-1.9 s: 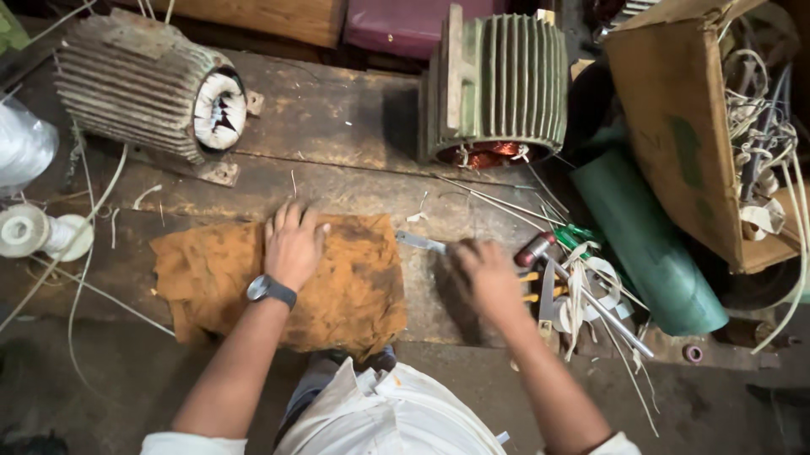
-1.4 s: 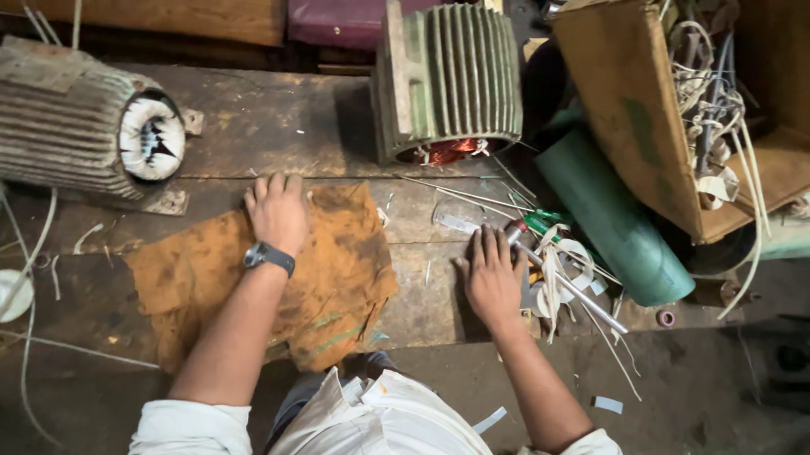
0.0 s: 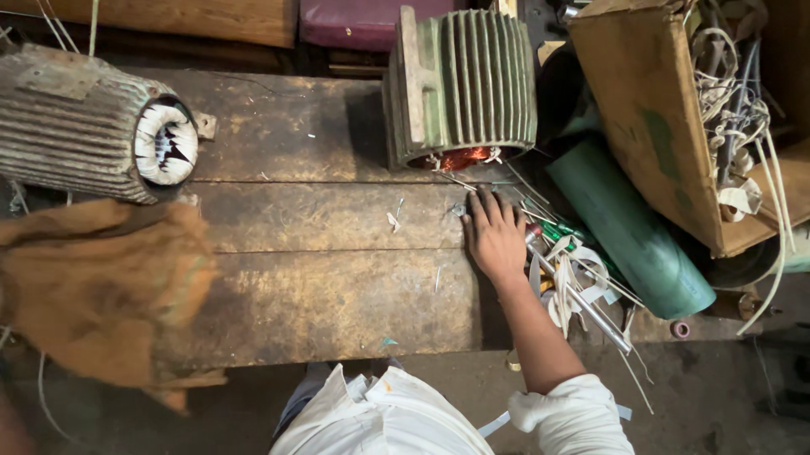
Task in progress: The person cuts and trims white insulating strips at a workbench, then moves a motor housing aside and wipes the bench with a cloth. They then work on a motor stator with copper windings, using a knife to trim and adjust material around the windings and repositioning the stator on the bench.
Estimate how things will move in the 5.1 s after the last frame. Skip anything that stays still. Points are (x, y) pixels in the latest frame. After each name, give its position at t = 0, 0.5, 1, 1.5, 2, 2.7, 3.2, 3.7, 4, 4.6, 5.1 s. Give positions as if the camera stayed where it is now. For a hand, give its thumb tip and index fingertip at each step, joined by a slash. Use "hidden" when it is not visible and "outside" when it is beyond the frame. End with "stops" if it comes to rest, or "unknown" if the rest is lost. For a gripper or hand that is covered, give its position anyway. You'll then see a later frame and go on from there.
stained orange cloth: (108, 291) (91, 274) stops
green finned stator with copper windings: (463, 88) (463, 88) (469, 85) (420, 116) (333, 141) (326, 174) (311, 235) (234, 297) (234, 297) (236, 299) (274, 282)
flat steel knife blade: (463, 211) (462, 211) (466, 216) (470, 222) (474, 227) stops
left hand: (65, 221)/(40, 224) (190, 148)/(150, 128) outside (418, 12)/(374, 46) (344, 62)/(331, 56) (336, 77)/(315, 88) (282, 268)/(270, 215) (135, 299)/(85, 261) (134, 316)/(85, 266) (107, 247)/(177, 215) (272, 419)/(244, 337)
right hand: (460, 210)/(470, 181) (458, 207)/(470, 176) (472, 156)/(471, 137) (429, 128)/(447, 118) (283, 200)/(330, 186) (401, 262)/(385, 245) (475, 285)/(462, 269) (388, 261)/(383, 239) (400, 284)/(399, 259) (307, 358)/(348, 297) (320, 155)/(327, 117)

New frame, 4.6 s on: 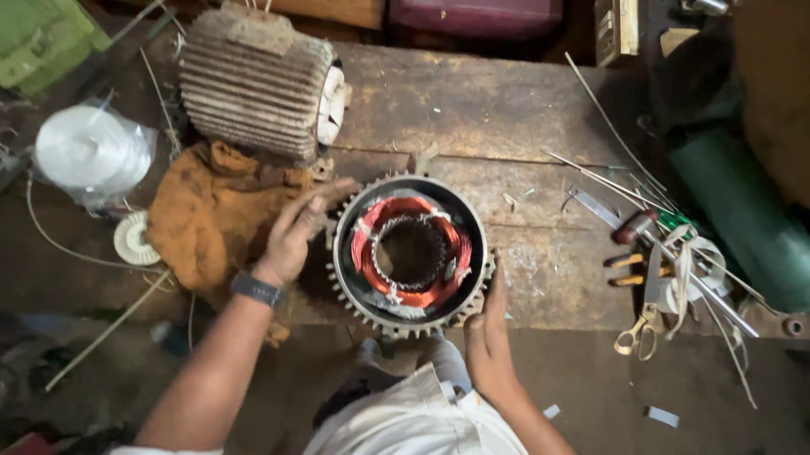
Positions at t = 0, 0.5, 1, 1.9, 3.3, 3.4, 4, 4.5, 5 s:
green finned stator with copper windings: (410, 253) (438, 240) (468, 212) (471, 218) (478, 211) stops
flat steel knife blade: (597, 210) (597, 210) (597, 210) (597, 210) (631, 168) (633, 185) (599, 296) (535, 323) (461, 361)
left hand: (325, 189)/(360, 169) (442, 368)/(407, 290) (392, 317)/(382, 289) (497, 122)/(493, 59) (457, 277)/(443, 277) (466, 268)/(452, 275) (440, 317)/(439, 314) (437, 276)/(439, 286) (519, 279)/(497, 269)
right hand: (475, 314)/(499, 262) (494, 120)/(489, 86) (628, 198)/(590, 170) (561, 304)/(527, 277) (648, 174)/(661, 154) (658, 189)/(671, 178) (583, 336)/(576, 308) (494, 317)/(488, 324) (440, 356)/(445, 360)

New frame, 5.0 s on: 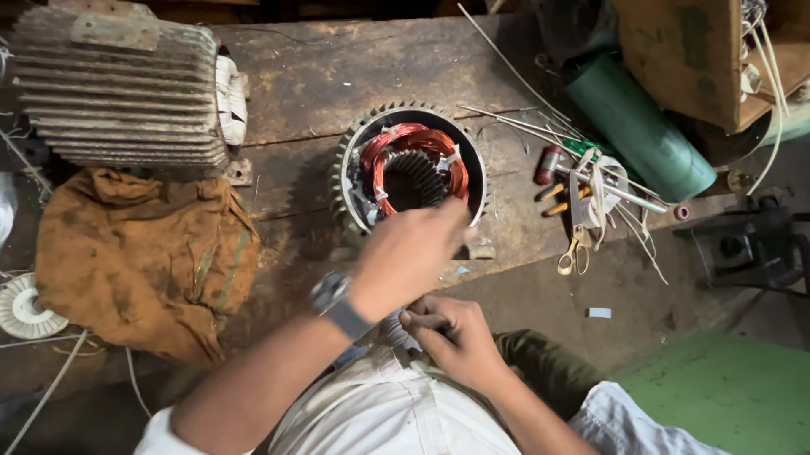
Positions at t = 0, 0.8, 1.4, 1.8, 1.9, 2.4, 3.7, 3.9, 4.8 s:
flat steel knife blade: (430, 322) (460, 256) (451, 264) (429, 286) (451, 263) (440, 300) (449, 264) (432, 311) (452, 264)
left hand: (466, 232)/(444, 228) (384, 325)/(401, 310) (391, 325)/(408, 310) (394, 327)/(406, 315) (394, 328)/(405, 316) (397, 325)/(396, 315) (384, 332)/(392, 310) (401, 325)/(404, 308) (392, 327)/(394, 302)
right hand: (410, 325)/(416, 326) (462, 265)/(462, 251) (447, 280)/(426, 247) (453, 297)/(427, 256) (452, 283)/(426, 249) (450, 304)/(427, 271) (447, 296)/(421, 256) (445, 312)/(421, 278) (449, 300)/(419, 255)

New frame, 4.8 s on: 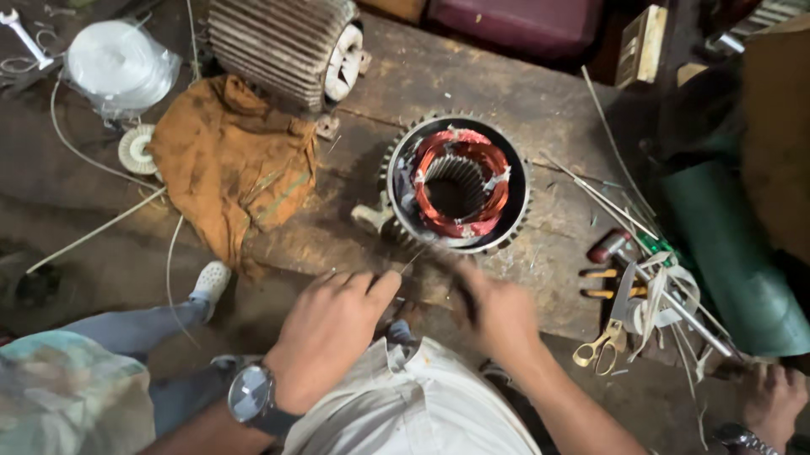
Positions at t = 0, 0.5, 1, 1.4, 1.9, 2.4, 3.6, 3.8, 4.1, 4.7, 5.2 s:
flat steel knife blade: (458, 281) (457, 282) (418, 308) (455, 282) (429, 300) (428, 313) (422, 303) (481, 239) (445, 249) (463, 258) (423, 307)
left hand: (373, 304)/(387, 283) (390, 298)/(401, 283) (374, 306)/(389, 289) (390, 300)/(396, 290) (374, 306)/(399, 278) (386, 301)/(392, 289) (388, 312)/(389, 304) (397, 291)/(399, 287) (380, 305)/(398, 286) (397, 299)/(405, 288) (380, 307)/(388, 290)
right hand: (440, 314)/(429, 255) (450, 294)/(445, 248) (439, 322)/(427, 262) (450, 300)/(444, 255) (443, 304)/(432, 260) (437, 319)/(424, 270) (433, 316)/(428, 274) (469, 274)/(472, 230) (442, 304)/(436, 248) (460, 292)/(461, 247) (434, 324)/(424, 277)

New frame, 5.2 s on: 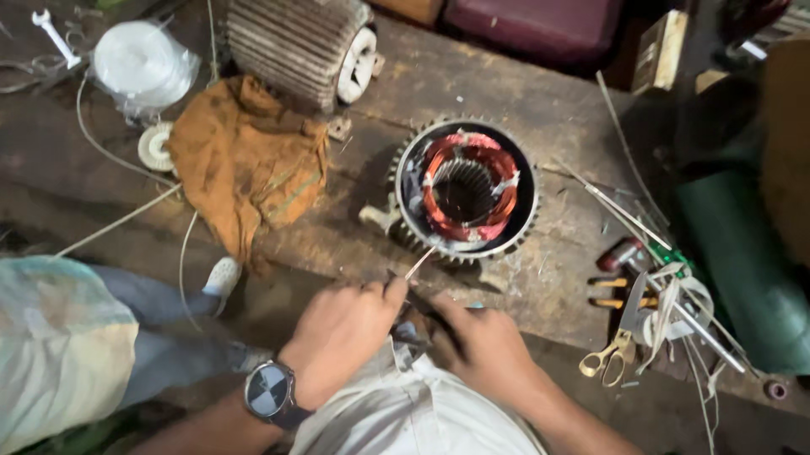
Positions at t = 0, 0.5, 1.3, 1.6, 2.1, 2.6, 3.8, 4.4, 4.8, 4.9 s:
flat steel knife blade: (428, 310) (436, 293) (471, 254) (444, 299) (471, 204) (391, 325) (421, 289) (448, 264) (433, 324) (472, 307)
left hand: (385, 308)/(394, 292) (393, 304)/(403, 293) (394, 302)/(404, 284) (386, 314)/(401, 298) (378, 270)/(386, 258) (455, 173)/(478, 151) (396, 291)/(402, 295) (394, 304)/(416, 293) (398, 308)/(407, 299) (389, 280)/(390, 274)
right hand: (439, 328)/(430, 280) (451, 303)/(440, 247) (464, 285)/(465, 238) (448, 315)/(437, 262) (459, 236)/(471, 216) (426, 348)/(428, 318) (438, 304)/(449, 295) (438, 305)/(450, 288) (438, 320)/(445, 303) (458, 310)/(463, 293)

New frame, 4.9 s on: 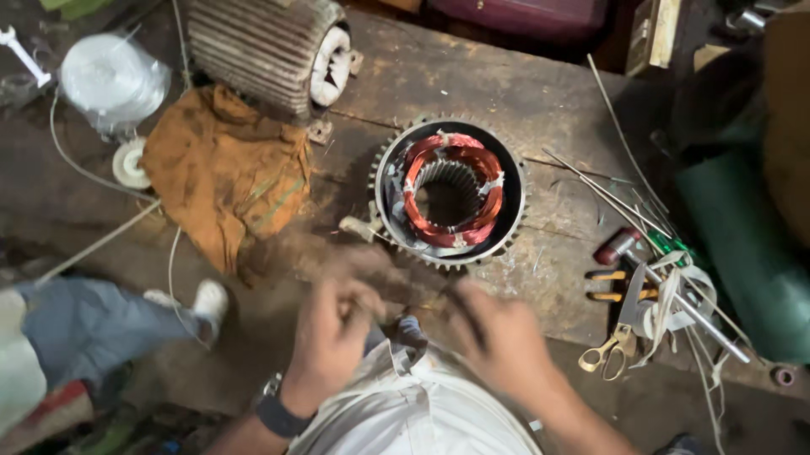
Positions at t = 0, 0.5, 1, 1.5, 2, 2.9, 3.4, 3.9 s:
flat steel knife blade: (463, 313) (399, 293) (402, 305) (432, 312) (410, 300) (443, 273) (464, 266) (445, 295)
left hand: (375, 292)/(376, 285) (370, 326)/(384, 309) (360, 328)/(370, 316) (365, 336)/(369, 326) (373, 317)/(391, 304) (368, 320)/(377, 303) (371, 310)/(388, 296) (370, 319)/(380, 306)
right hand: (449, 317)/(453, 300) (434, 310)/(421, 259) (434, 320)/(415, 269) (434, 328)/(421, 279) (441, 311)/(433, 264) (442, 320)/(433, 282) (460, 298)/(452, 251) (440, 326)/(425, 273)

